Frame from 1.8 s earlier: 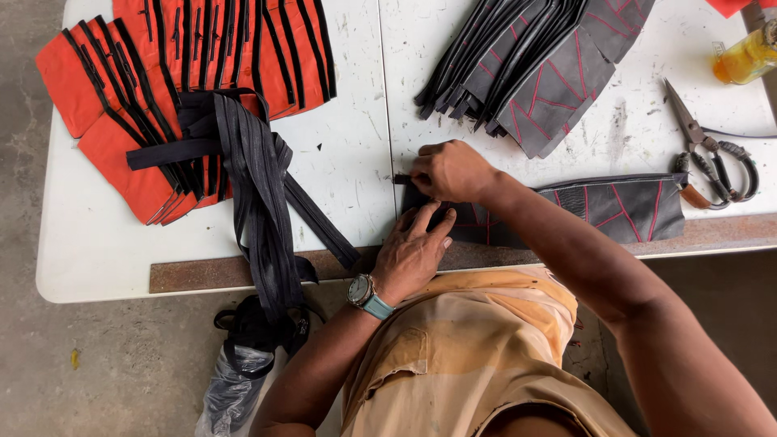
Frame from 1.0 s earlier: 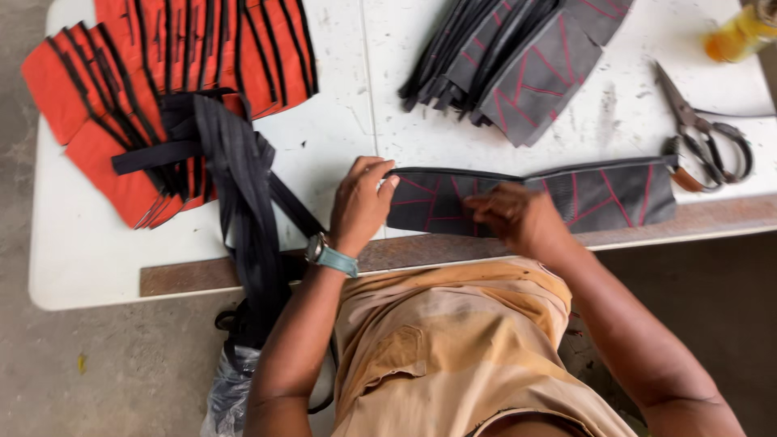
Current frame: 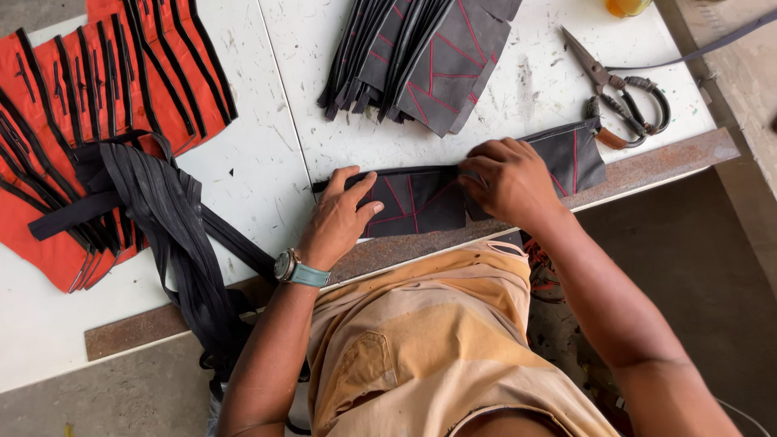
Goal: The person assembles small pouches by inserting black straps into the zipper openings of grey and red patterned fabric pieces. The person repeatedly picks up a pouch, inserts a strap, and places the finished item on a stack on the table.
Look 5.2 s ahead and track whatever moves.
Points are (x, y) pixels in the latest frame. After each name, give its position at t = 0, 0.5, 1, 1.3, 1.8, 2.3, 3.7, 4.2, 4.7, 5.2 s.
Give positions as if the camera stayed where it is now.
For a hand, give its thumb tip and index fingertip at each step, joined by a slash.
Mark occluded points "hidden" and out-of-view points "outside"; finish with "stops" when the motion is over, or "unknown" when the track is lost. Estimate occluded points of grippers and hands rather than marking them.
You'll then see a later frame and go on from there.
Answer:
grey panel with red stitching and black zipper edge: (464, 194) (463, 192) (460, 187) (468, 184) (470, 181) (478, 179) (510, 11) (464, 22) (477, 7) (477, 7)
black zipper strip: (233, 240) (233, 240) (233, 240) (233, 240) (233, 240) (233, 240) (233, 240) (233, 240) (246, 222) (299, 197)
left hand: (381, 207)/(374, 175) (379, 206)/(391, 188) (379, 207)/(389, 187) (412, 185)/(412, 170) (449, 158)/(441, 152) (450, 185)/(440, 170) (440, 111)/(417, 58) (371, 187)/(361, 162) (277, 233)/(276, 229) (376, 213)/(367, 198)
right hand: (464, 179)/(462, 167) (420, 172)/(428, 168) (439, 164)/(440, 159) (483, 185)/(483, 164) (478, 185)/(478, 163) (455, 167)/(452, 162) (516, 185)/(544, 123) (444, 161)/(438, 110) (381, 230)/(369, 201) (406, 178)/(405, 172)

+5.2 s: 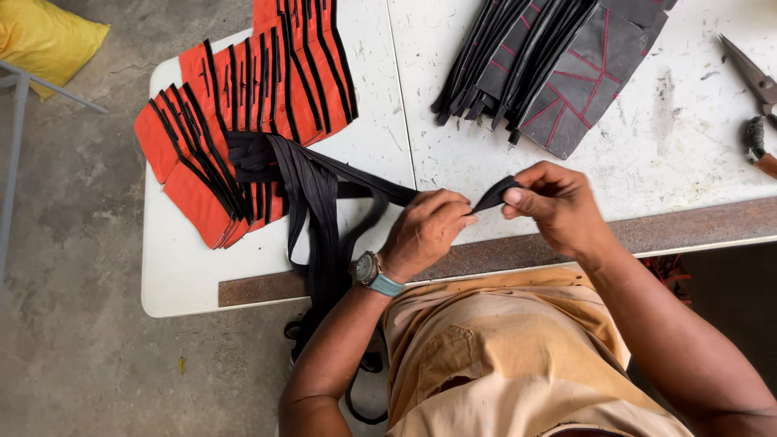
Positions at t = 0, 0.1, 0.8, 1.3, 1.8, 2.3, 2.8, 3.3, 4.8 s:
black zipper strip: (407, 197) (467, 203) (565, 262) (537, 223) outside outside (487, 247) (457, 235) (449, 241)
thin black zipper half: hidden hidden hidden hidden (372, 193) (368, 175) (353, 181) stops
left hand: (476, 222)/(471, 206) (477, 227)/(469, 195) (545, 266)/(555, 243) (495, 232)/(508, 222) (271, 170)/(269, 159) (280, 157)/(269, 138) (464, 244)/(463, 233) (396, 254)/(400, 250) (383, 256)/(390, 245)
right hand: (514, 190)/(513, 184) (541, 181)/(541, 174) (559, 254)/(557, 248) (574, 189)/(568, 192) outside outside (474, 216)/(478, 207) (363, 115)/(367, 119) (371, 96)/(366, 90)

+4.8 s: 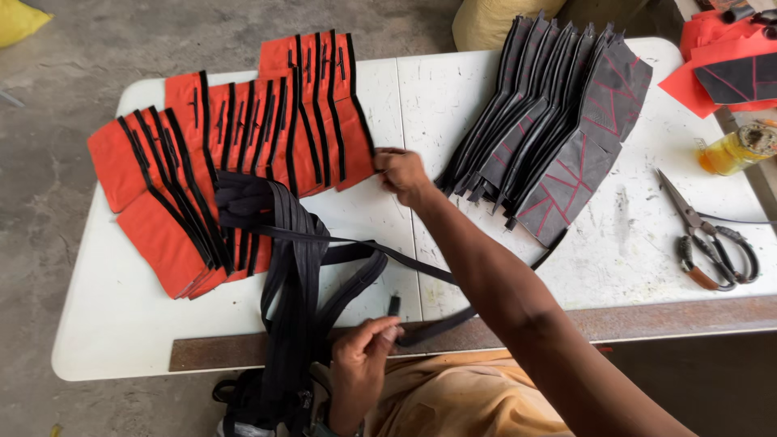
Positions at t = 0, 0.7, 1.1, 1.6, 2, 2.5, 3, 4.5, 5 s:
grey red-stitched panel with orange lining: (352, 109) (469, 188) (646, 306) (590, 342) (582, 338) (590, 328) (581, 298) (599, 293) (602, 286)
black zipper strip: (461, 317) (480, 274) (565, 313) (535, 283) (543, 297) (612, 288) (586, 298) (576, 280) (576, 272)
left hand: (394, 327)/(397, 316) (485, 226)/(460, 237) (560, 385)/(558, 358) (553, 249)/(567, 216) (560, 259)/(577, 226) (649, 245)/(630, 242) (655, 221)/(650, 206) (600, 238)/(604, 228) (580, 266)/(593, 231)
right hand: (378, 162)/(372, 155) (552, 320)/(509, 243) (683, 329)/(642, 267) (604, 323)/(609, 275) (598, 317)/(601, 264) (602, 308)/(613, 264) (575, 318)/(564, 281) (601, 305)/(592, 266) (610, 301)/(603, 259)

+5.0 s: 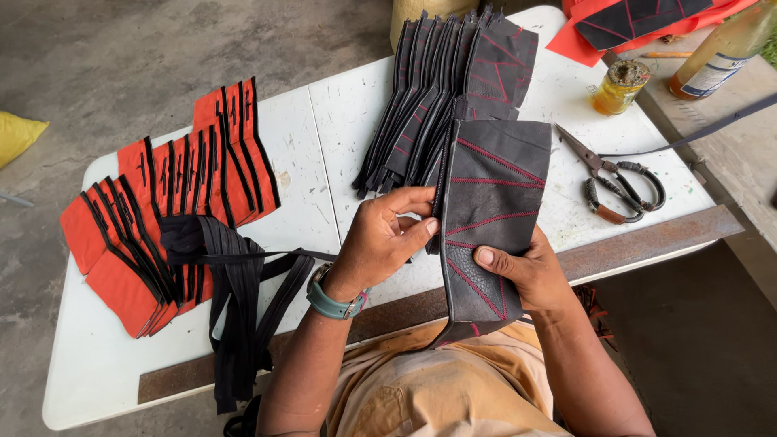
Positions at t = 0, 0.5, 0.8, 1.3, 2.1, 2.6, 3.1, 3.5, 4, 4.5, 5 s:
grey red-stitched panel with orange lining: (489, 240) (494, 237) (505, 230) (500, 228) (505, 213) (504, 211) (500, 216) (506, 215) (505, 205) (489, 216) (465, 241)
black zipper strip: (435, 231) (433, 236) (452, 221) (448, 220) (452, 228) (451, 231) (454, 233) (448, 228) (440, 223) (429, 214) (414, 239)
left hand: (435, 225)/(441, 191) (447, 201)/(452, 202) (445, 240)/(456, 208) (448, 226)/(445, 222) (443, 252)/(452, 226) (441, 266)/(448, 252) (443, 263)/(447, 261) (450, 260)/(440, 265) (445, 241)/(424, 248) (432, 220)/(408, 231) (425, 170)/(415, 186)
right hand: (482, 251)/(479, 215) (484, 244)/(484, 210) (496, 235)/(499, 200) (484, 236)/(497, 200) (492, 236)/(503, 194) (490, 229)/(505, 190) (489, 229)/(502, 192) (484, 230)/(499, 202) (472, 242)/(483, 219) (456, 260)/(462, 237) (451, 271)/(451, 254)

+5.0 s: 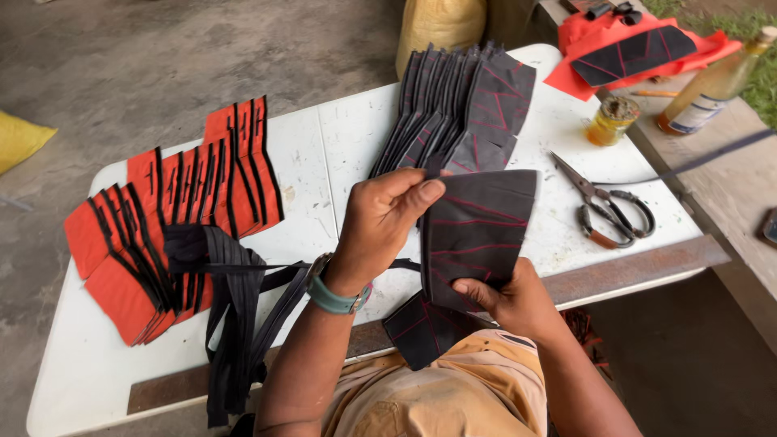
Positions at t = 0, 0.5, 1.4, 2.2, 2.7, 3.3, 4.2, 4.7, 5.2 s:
grey red-stitched panel with orange lining: (474, 255) (480, 259) (482, 260) (525, 220) (512, 202) (493, 236) (492, 226) (506, 211) (482, 233)
black zipper strip: (426, 249) (430, 246) (437, 199) (468, 214) (458, 226) (456, 230) (447, 238) (451, 222) (447, 220)
left hand: (441, 184)/(429, 199) (442, 205)/(438, 209) (455, 203)/(464, 181) (468, 228)/(469, 231) (463, 260)/(450, 269) (448, 269)/(469, 235) (439, 255)/(449, 254) (454, 246)/(445, 250) (454, 234)/(446, 241)
right hand: (457, 284)/(457, 268) (453, 297)/(456, 270) (462, 288)/(462, 266) (505, 251)/(519, 228) (529, 290)/(523, 208) (486, 251)/(508, 202) (479, 249)/(508, 195) (478, 250)/(511, 205) (479, 269)/(477, 262)

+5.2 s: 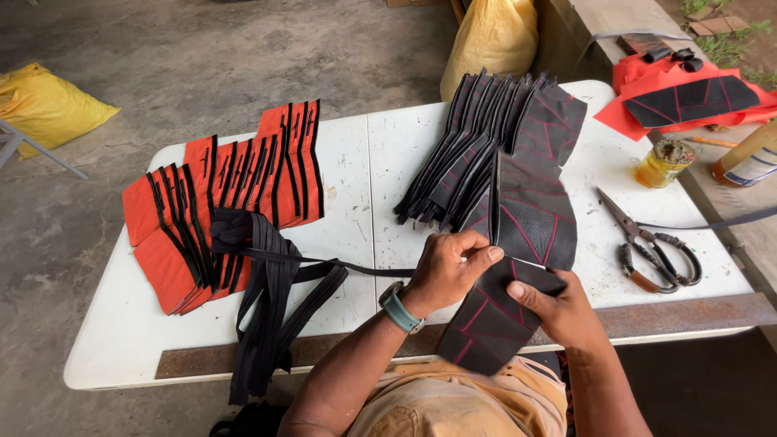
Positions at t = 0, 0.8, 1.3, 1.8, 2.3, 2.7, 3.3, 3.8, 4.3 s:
grey red-stitched panel with orange lining: (524, 255) (542, 255) (540, 251) (518, 269) (523, 271) (524, 269) (532, 256) stops
black zipper strip: (493, 237) (501, 241) (500, 239) (489, 245) stops
left hand: (499, 252)/(488, 257) (479, 275)/(490, 267) (488, 266)/(482, 272) (472, 266)/(485, 261) (468, 282)/(480, 272) (476, 271)/(478, 274) (466, 296)/(478, 275) (465, 300)/(476, 284) (462, 304)/(472, 292)
right hand: (516, 290)/(512, 283) (523, 264)/(522, 254) (519, 263)/(522, 253) (508, 279)/(506, 260) (514, 277)/(513, 255) (511, 278)/(513, 258) (507, 296)/(508, 272) stops

